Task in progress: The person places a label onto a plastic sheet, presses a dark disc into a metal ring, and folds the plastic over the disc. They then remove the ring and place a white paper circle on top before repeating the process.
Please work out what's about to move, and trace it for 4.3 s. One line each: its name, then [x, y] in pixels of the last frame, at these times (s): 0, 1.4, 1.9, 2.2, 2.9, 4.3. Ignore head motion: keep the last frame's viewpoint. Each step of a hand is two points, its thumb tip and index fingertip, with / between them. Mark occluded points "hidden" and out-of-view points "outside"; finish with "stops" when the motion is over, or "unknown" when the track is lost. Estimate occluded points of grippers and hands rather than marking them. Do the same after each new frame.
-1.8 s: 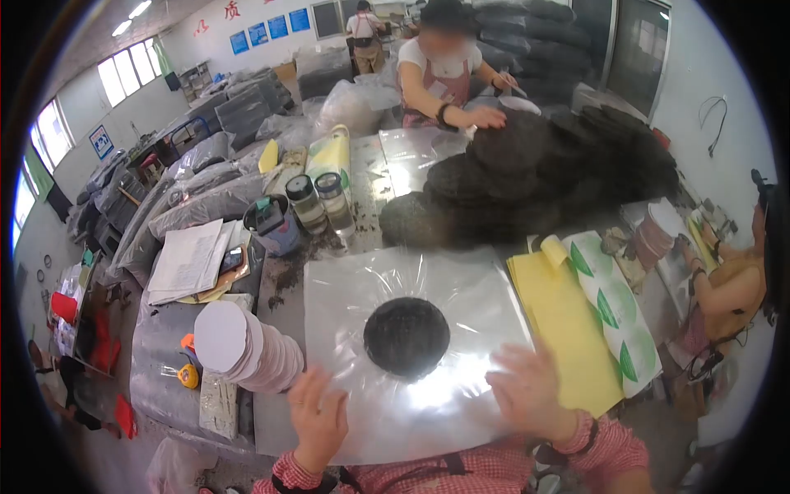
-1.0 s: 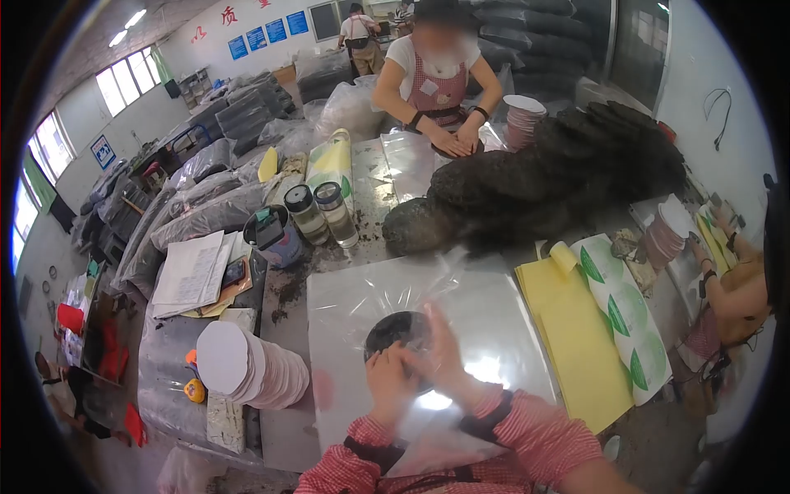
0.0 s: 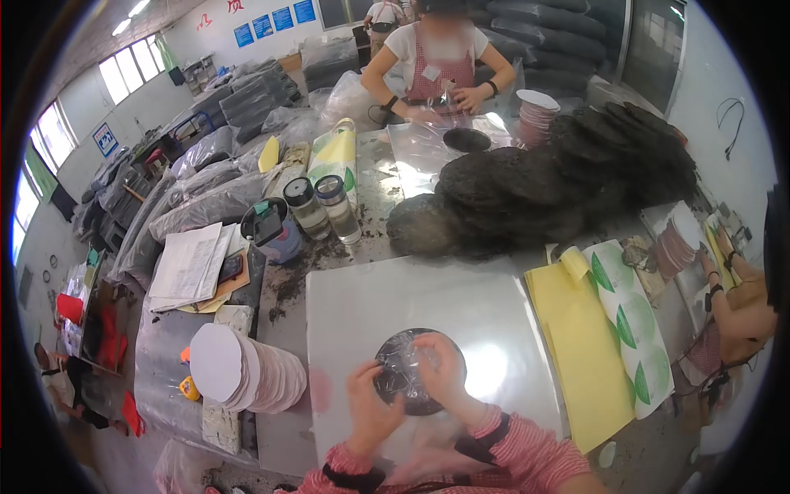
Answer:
round green label: [650, 378] [650, 378] [707, 379] [473, 361] [414, 369] hidden
left hand: [406, 390]/[383, 362] [425, 395]/[418, 351] [429, 394]/[421, 350] [435, 387]/[427, 351] [372, 381]/[361, 361] [353, 456]/[353, 451]
right hand: [418, 359]/[414, 347] [636, 400]/[645, 391] [709, 385]/[707, 379] [480, 390]/[496, 348] [391, 396]/[381, 359] [431, 435]/[436, 412]

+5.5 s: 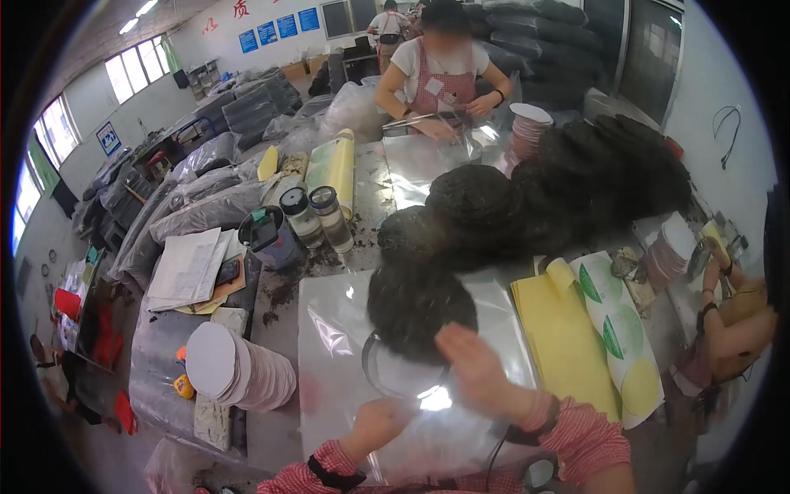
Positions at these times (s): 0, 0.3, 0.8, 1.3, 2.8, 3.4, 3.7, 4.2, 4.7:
dark seaweed disc: [421, 310] [404, 347] [407, 352] [404, 358] [398, 372] stops
clear plastic sheet: [413, 368] [408, 374] [409, 369] [403, 372] [404, 354] [396, 368] [394, 368] [401, 374] [401, 374]
left hand: [408, 413]/[415, 403] [403, 382]/[393, 341] [399, 381]/[393, 341] [354, 457]/[349, 444] [403, 372]/[369, 334] [398, 372]/[395, 363] [411, 392]/[401, 360] stops
right hand: [457, 366]/[442, 341] [414, 391]/[411, 339] [413, 362]/[412, 343] [497, 409]/[513, 379] [438, 311]/[440, 299] [398, 372]/[400, 369] [417, 378]/[415, 375] [606, 354]/[610, 342] [629, 343]/[630, 340]

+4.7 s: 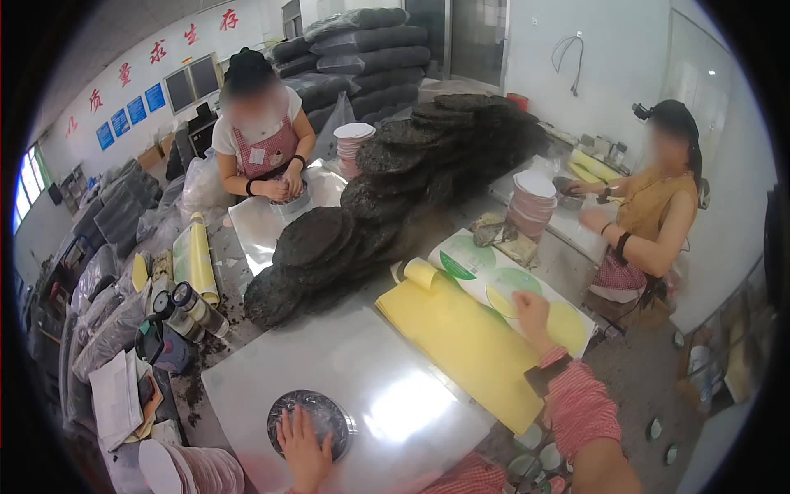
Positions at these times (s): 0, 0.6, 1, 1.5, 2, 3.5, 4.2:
metal ring mold: [310, 426] [305, 428] [306, 426] [343, 437] [326, 449] [275, 428] [275, 428]
clear plastic sheet: [339, 408] [339, 408] [339, 408] [339, 408] [341, 418] [301, 417] [301, 417]
round green label: [515, 290] [295, 433] [296, 428] [296, 432] hidden hidden hidden
white paper circle: [160, 469] [160, 469] [160, 469] [160, 469] [160, 469] [213, 442] [303, 412]
left hand: [330, 438]/[303, 413] [339, 445]/[315, 419] [294, 448]/[276, 429] [319, 461]/[301, 439] outside [233, 477]/[229, 465] [308, 473]/[296, 455]
right hand: [525, 299]/[525, 295] [335, 462]/[307, 423] [291, 448]/[275, 414] [314, 419]/[297, 396] [373, 464]/[365, 443] [320, 259]/[311, 251] [306, 269]/[295, 255]

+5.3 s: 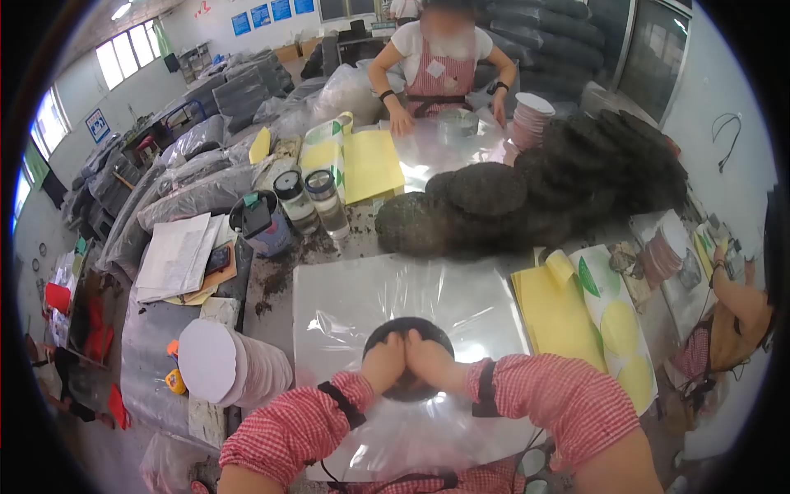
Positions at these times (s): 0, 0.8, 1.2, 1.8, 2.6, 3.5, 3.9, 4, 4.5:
dark seaweed disc: [409, 354] [410, 372] stops
clear plastic sheet: [410, 364] [413, 372] [405, 364] [418, 368] [401, 343] [408, 366] stops
left hand: [392, 377]/[395, 338] [385, 480]/[388, 467] [345, 409]/[328, 393] [348, 428]/[347, 412] [406, 397]/[388, 374] [405, 376]/[392, 361] [408, 389]/[400, 360] [414, 394]/[407, 359] [431, 397]/[412, 356]
right hand: [415, 383]/[410, 342] [528, 353]/[546, 326] [499, 392]/[524, 352] [557, 387]/[551, 380] [424, 372]/[421, 345] [402, 374]/[403, 368] [411, 386]/[413, 379] [414, 385]/[415, 380] [438, 370]/[437, 363]

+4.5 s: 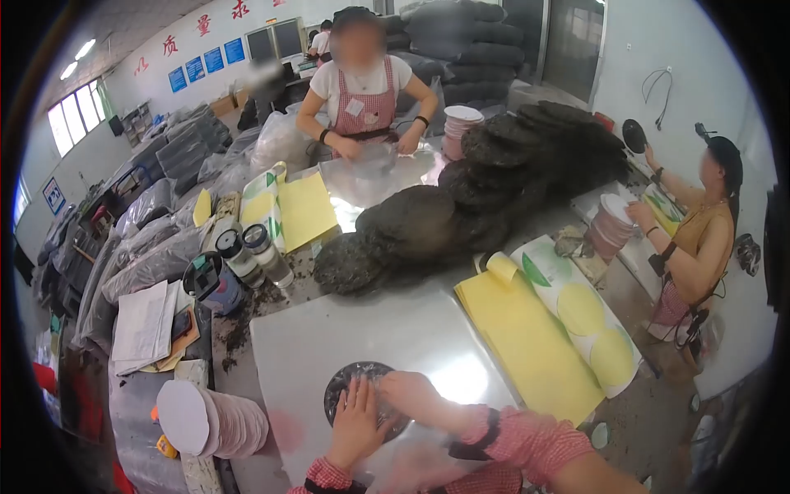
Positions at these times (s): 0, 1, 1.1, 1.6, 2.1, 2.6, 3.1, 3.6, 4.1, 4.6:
round green label: [547, 266] [547, 266] [547, 266] [547, 266] [547, 266] [547, 266] [547, 266] [544, 263] [532, 252] [545, 240]
label backing sheet: [578, 311] [578, 311] [578, 311] [578, 311] [578, 311] [578, 311] [578, 311] [578, 311] [549, 279] [563, 290]
right hand: [396, 392]/[394, 386] [445, 296]/[447, 292] [446, 306]/[448, 303] [472, 273]/[476, 269] [461, 275]/[462, 274] [521, 306]/[522, 304] [520, 315]/[527, 303] [537, 279]/[543, 277] [541, 242]/[551, 246] [563, 225]/[569, 229]

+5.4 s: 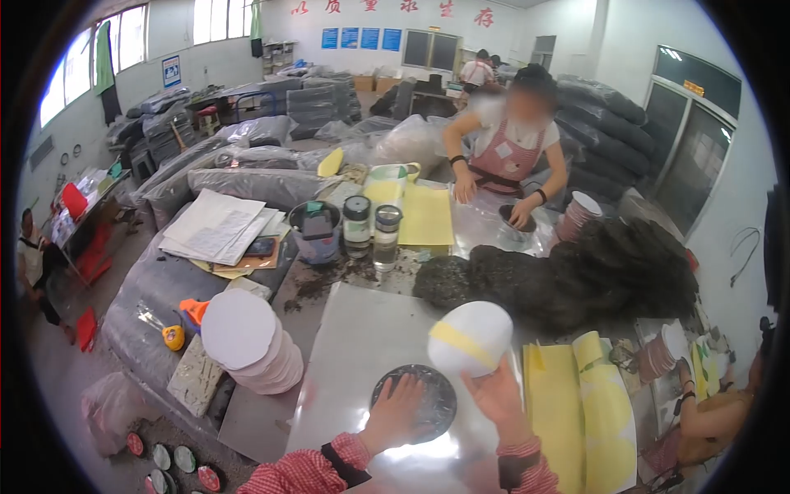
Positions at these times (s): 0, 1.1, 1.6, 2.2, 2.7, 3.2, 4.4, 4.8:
metal ring mold: [413, 404] [413, 404] [413, 404] [413, 404] [413, 404] [420, 405] [465, 430] [434, 423]
round green label: [470, 340] [391, 401] [399, 415] [400, 409] [395, 393] [475, 365] [418, 401] hidden
yellow backing paper strip: [463, 345] [379, 400] [392, 413] [394, 468] hidden hidden hidden hidden
left hand: [432, 425]/[418, 382] [369, 370]/[372, 364] [388, 384]/[389, 379] [350, 485]/[355, 480] [553, 407]/[552, 392] [419, 407]/[417, 380] [431, 434]/[441, 406] [397, 430]/[393, 413]
right hand: [507, 354]/[486, 345] [452, 380]/[410, 384] [414, 394]/[401, 395] [421, 388]/[406, 388] [415, 383]/[402, 386] [497, 374]/[476, 365] [425, 407]/[435, 376] [585, 407]/[606, 403]

